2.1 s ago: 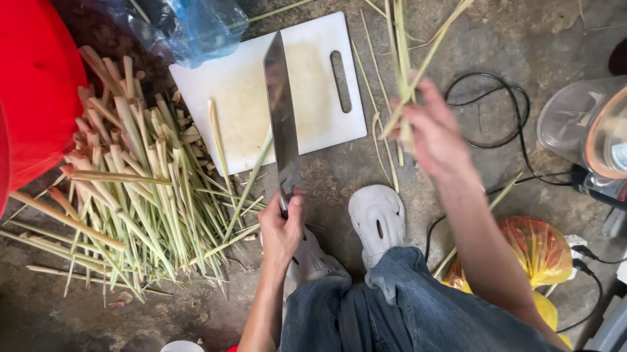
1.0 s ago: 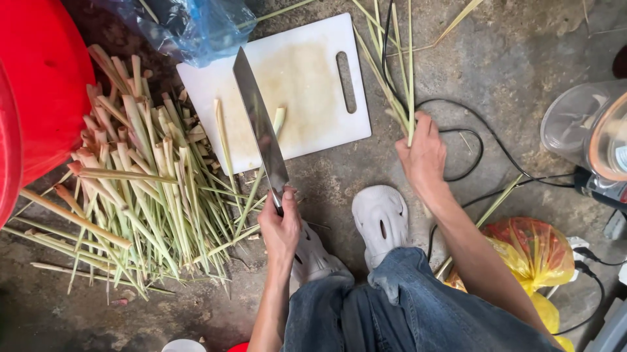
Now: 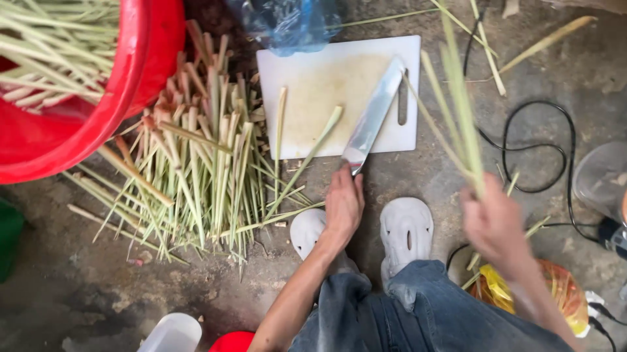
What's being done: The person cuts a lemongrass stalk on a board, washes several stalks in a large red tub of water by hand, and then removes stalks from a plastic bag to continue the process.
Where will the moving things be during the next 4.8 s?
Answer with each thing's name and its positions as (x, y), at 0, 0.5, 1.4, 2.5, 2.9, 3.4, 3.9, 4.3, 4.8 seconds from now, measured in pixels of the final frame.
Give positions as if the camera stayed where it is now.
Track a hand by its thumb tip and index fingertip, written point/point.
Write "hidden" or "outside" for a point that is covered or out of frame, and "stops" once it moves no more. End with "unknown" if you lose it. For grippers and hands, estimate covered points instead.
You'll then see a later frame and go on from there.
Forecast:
kitchen knife with black handle: (372, 117) (353, 136) stops
few long lemongrass stalks: (462, 132) (283, 83) hidden hidden hidden hidden hidden hidden hidden
large red tub: (73, 68) (73, 68) outside outside stops
large bundle of trimmed lemongrass: (54, 49) (54, 49) (54, 49) (79, 67) (121, 50) (103, 61) (118, 50) (113, 50) (102, 53)
left hand: (359, 174)/(348, 162) (254, 182)/(251, 172) (131, 172)/(106, 177) outside (12, 56)/(50, 97) outside outside outside outside
right hand: (472, 200)/(469, 184) (292, 145)/(292, 131) (129, 47)/(137, 35) outside (16, 63)/outside outside (3, 4)/outside outside outside

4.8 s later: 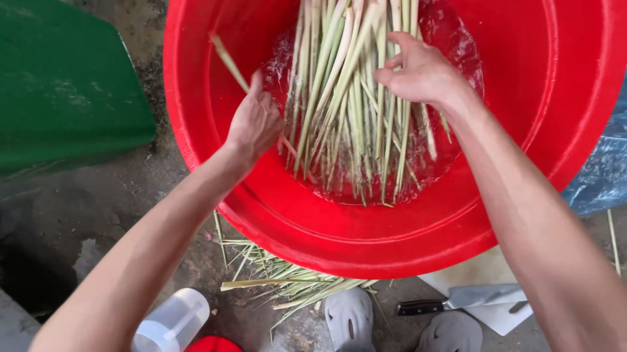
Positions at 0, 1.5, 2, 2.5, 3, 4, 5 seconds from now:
left hand: (257, 121)/(250, 111) (347, 71)/(336, 65) (300, 40)/(308, 59) (325, 107)/(345, 95) (298, 68)/(294, 42) (360, 51)/(295, 44) (362, 46)/(333, 38)
right hand: (384, 81)/(394, 36) (373, 71)/(379, 46) (362, 77)/(357, 49) (367, 76)/(362, 53) (392, 56)/(448, 15) (367, 37)/(417, 19) (376, 23)/(393, 37)

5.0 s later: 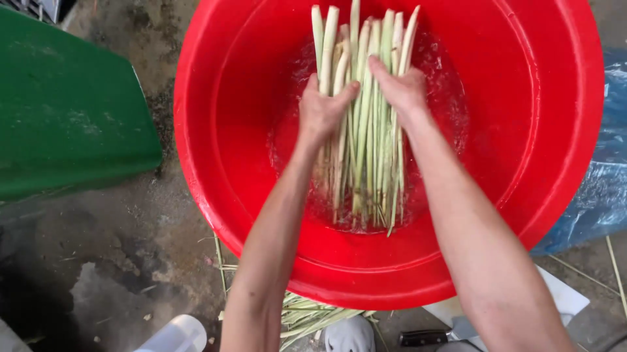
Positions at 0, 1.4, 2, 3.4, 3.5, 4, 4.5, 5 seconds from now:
large bundle of trimmed lemongrass: (362, 117) (361, 130) (360, 127) (366, 128) (368, 135) (363, 124) (362, 123) (366, 126)
left hand: (359, 81)/(332, 71) (361, 56)/(329, 34) (341, 60)/(348, 37) (377, 93)/(337, 82) (379, 99)/(358, 78) (342, 43)/(300, 22) (318, 66)/(307, 63) (371, 88)/(333, 76)
right hand: (372, 59)/(389, 70) (377, 64)/(392, 51) (405, 53)/(414, 33) (375, 72)/(404, 79) (368, 82)/(384, 81) (377, 65)/(416, 38) (387, 68)/(433, 37) (367, 74)/(393, 75)

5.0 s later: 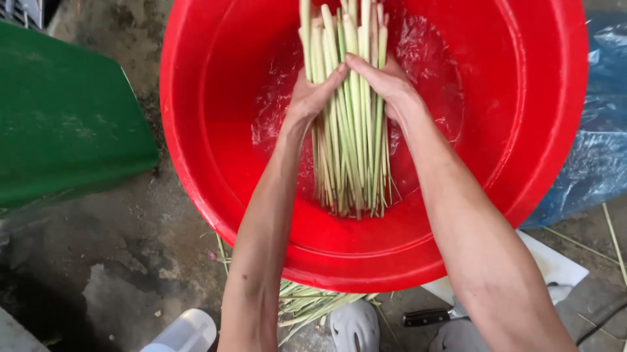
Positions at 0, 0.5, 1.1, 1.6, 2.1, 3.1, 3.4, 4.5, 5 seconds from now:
large bundle of trimmed lemongrass: (349, 108) (341, 107) (345, 107) (352, 106) (354, 108) (353, 101) (352, 103) (362, 95) (369, 95)
left hand: (349, 66)/(311, 56) (285, 70)/(281, 58) (314, 61)/(306, 69) (310, 59)/(306, 47) (336, 99)/(339, 86) (270, 41)/(276, 20) (283, 111)/(300, 98) (314, 77)/(292, 67) (367, 83)/(376, 56)
right hand: (344, 52)/(373, 50) (384, 38)/(396, 34) (365, 50)/(382, 64) (373, 59)/(424, 19) (365, 82)/(423, 34) (317, 95)/(321, 103) (315, 122)/(325, 129) (330, 95)/(329, 93) outside

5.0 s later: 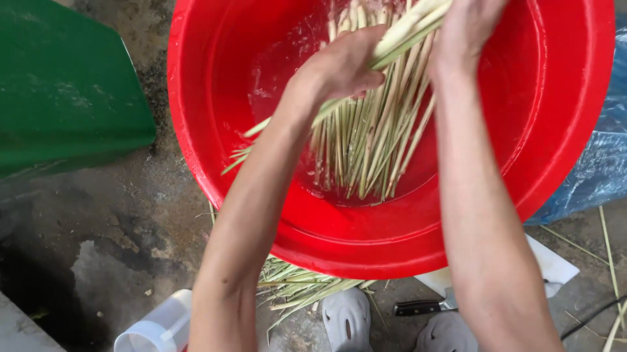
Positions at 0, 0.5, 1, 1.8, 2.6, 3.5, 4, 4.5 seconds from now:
handful of trimmed lemongrass: (353, 73) (341, 90) (287, 121) (305, 127) (295, 122) (202, 283) outside outside
small red bucket: (218, 347) (218, 347) (218, 347) (218, 347) (218, 347) (218, 347) (218, 347) outside
left hand: (376, 79)/(386, 52) (414, 63)/(417, 16) (287, 70)/(273, 73) (305, 69)/(272, 45) (320, 90)/(314, 85) (206, 244)/(202, 238) outside outside
right hand: outside (453, 8)/outside (314, 107)/(318, 92) (316, 114)/(321, 112) (291, 122)/(294, 116) (240, 271)/(235, 263) outside (243, 343)/(244, 334)

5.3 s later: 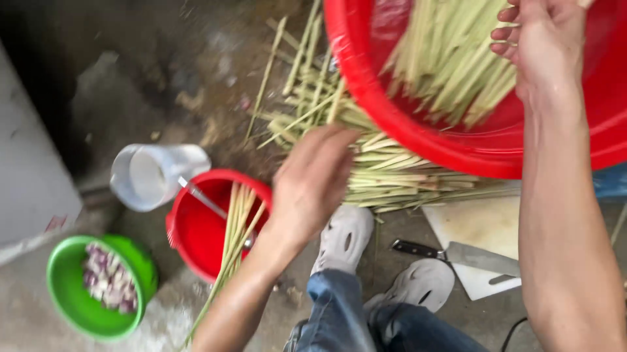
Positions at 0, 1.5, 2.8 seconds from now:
handful of trimmed lemongrass: hidden outside (393, 10)
left hand: (344, 161)/(349, 140) outside outside
right hand: outside/(512, 9) outside outside

